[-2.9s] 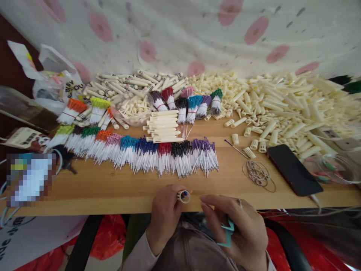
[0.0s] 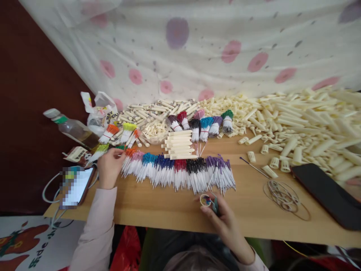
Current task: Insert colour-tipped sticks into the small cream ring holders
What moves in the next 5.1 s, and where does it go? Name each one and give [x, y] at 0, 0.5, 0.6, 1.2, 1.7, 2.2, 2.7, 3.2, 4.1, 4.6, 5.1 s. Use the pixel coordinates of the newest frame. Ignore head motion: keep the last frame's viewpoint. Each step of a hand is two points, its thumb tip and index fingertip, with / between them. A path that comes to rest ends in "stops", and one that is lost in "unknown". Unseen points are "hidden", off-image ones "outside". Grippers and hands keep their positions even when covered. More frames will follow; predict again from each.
cream slotted tube holder: [205, 201] [206, 208] [204, 208] [208, 205] [204, 204] [202, 204] [200, 205] [199, 204] [199, 194] [197, 195] [200, 196]
orange-tipped white stick: [126, 154] [184, 214] hidden hidden hidden hidden hidden hidden hidden hidden hidden
left hand: [125, 153]/[124, 152] [168, 220]/[167, 205] unknown

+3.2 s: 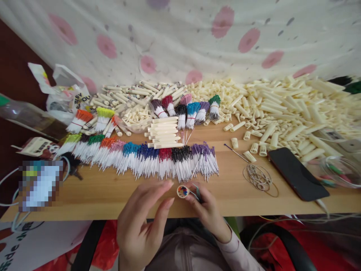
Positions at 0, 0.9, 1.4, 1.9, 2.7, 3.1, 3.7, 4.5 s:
cream slotted tube holder: [183, 192] [183, 183] [181, 184] [184, 184] [184, 198] [186, 200] [182, 197] [189, 218]
teal tweezers: [197, 194] [196, 194] [194, 193] [193, 193] [193, 199] [193, 199] [197, 194] [215, 238]
green-tipped white stick: hidden hidden hidden [127, 142] [174, 202] hidden hidden hidden
left hand: [165, 197]/[171, 183] [95, 145]/[96, 146] unknown
right hand: [186, 195]/[183, 189] [186, 194]/[181, 186] [184, 194]/[181, 186] [184, 194]/[181, 184] [188, 199]/[179, 192] [189, 200]/[179, 192] [188, 195]/[185, 184] [217, 243]/[202, 232]

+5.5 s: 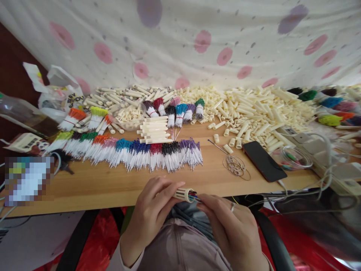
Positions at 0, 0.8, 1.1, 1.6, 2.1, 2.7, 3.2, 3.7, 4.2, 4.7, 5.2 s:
cream slotted tube holder: [186, 195] [178, 184] [180, 182] [175, 180] [173, 180] [176, 180] [173, 181] stops
teal tweezers: [197, 199] [188, 185] [187, 183] [186, 182] [184, 182] [184, 180] [183, 180] [184, 182] stops
left hand: [175, 195]/[185, 183] [169, 183]/[179, 171] [171, 181]/[181, 170] [165, 177]/[173, 169] [163, 177]/[170, 169] [171, 179]/[176, 171] [164, 178]/[169, 171] [165, 178]/[168, 174] [169, 181]/[173, 173] [169, 183]/[174, 175] [164, 180]/[168, 175]
right hand: [204, 203]/[194, 201] [194, 190]/[187, 187] [193, 186]/[186, 184] [192, 184]/[185, 184] [188, 183]/[183, 186] [190, 182]/[183, 182] [188, 182]/[183, 182] stops

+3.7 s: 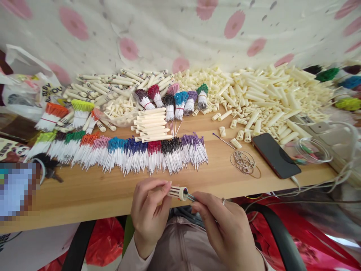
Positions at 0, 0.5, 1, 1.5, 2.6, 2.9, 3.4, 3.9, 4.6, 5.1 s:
cream slotted tube holder: [179, 193] [179, 193] [181, 194] [178, 195] [174, 202] [176, 200] [173, 196] [172, 197] stops
teal tweezers: [191, 198] [192, 196] [193, 198] [194, 199] [185, 210] [186, 208] [185, 205] [183, 205] stops
left hand: [167, 187]/[171, 185] [172, 191]/[177, 184] [173, 192]/[178, 186] [167, 189]/[171, 186] [168, 190]/[164, 197] [168, 195]/[168, 194] [171, 193]/[169, 192] [172, 193]/[169, 193] [170, 193]/[165, 195] [171, 194]/[167, 195]
right hand: [197, 202]/[190, 200] [198, 204]/[191, 199] [199, 204]/[191, 198] [200, 204]/[192, 202] [193, 215]/[183, 211] [192, 213]/[184, 209] [192, 211]/[183, 206] [191, 212]/[182, 204] [186, 213]/[177, 203] [186, 210]/[178, 202]

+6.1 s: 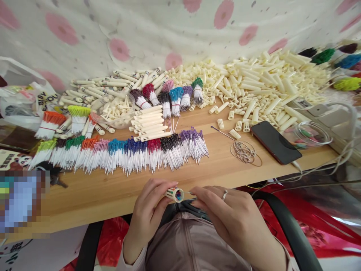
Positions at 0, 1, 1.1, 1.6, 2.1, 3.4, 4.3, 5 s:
cream slotted tube holder: [176, 195] [167, 190] [162, 192] [155, 191] [157, 195] [166, 200] [169, 198] [171, 197]
teal tweezers: [192, 197] [179, 201] [175, 205] [177, 203] [179, 202] [176, 208] [181, 205] [192, 202]
left hand: [168, 194]/[177, 186] [163, 192]/[159, 188] [160, 194]/[159, 190] [156, 192]/[160, 184] [156, 196]/[153, 185] [161, 202]/[160, 192] [164, 200]/[163, 192] [165, 199]/[173, 191]
right hand: [198, 199]/[191, 198] [183, 214]/[180, 203] [177, 216]/[175, 204] unknown

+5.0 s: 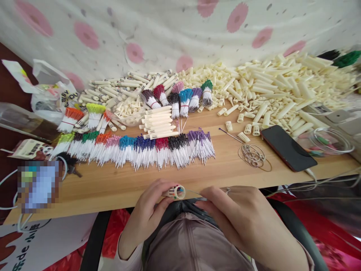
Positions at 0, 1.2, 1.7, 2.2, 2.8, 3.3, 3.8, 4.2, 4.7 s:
cream slotted tube holder: [177, 193] [178, 192] [178, 192] [181, 194] [177, 191] [176, 193] [179, 191] [178, 197] [181, 201]
teal tweezers: [199, 197] [189, 198] [187, 200] [190, 200] [187, 198] [188, 202] [192, 197] [192, 202] [194, 205]
left hand: [172, 195]/[180, 187] [177, 192]/[174, 190] [177, 195]/[173, 191] [177, 195]/[175, 192] [174, 193]/[173, 189] [173, 194]/[171, 191] [172, 193]/[173, 185] [172, 198]/[182, 190] [174, 200]/[178, 194]
right hand: [204, 202]/[207, 207] [193, 203]/[196, 210] [190, 203]/[193, 211] [193, 202]/[196, 212] [193, 202]/[196, 213] [190, 204]/[194, 212] [196, 199]/[199, 210] [201, 203]/[204, 220] [205, 206]/[203, 223]

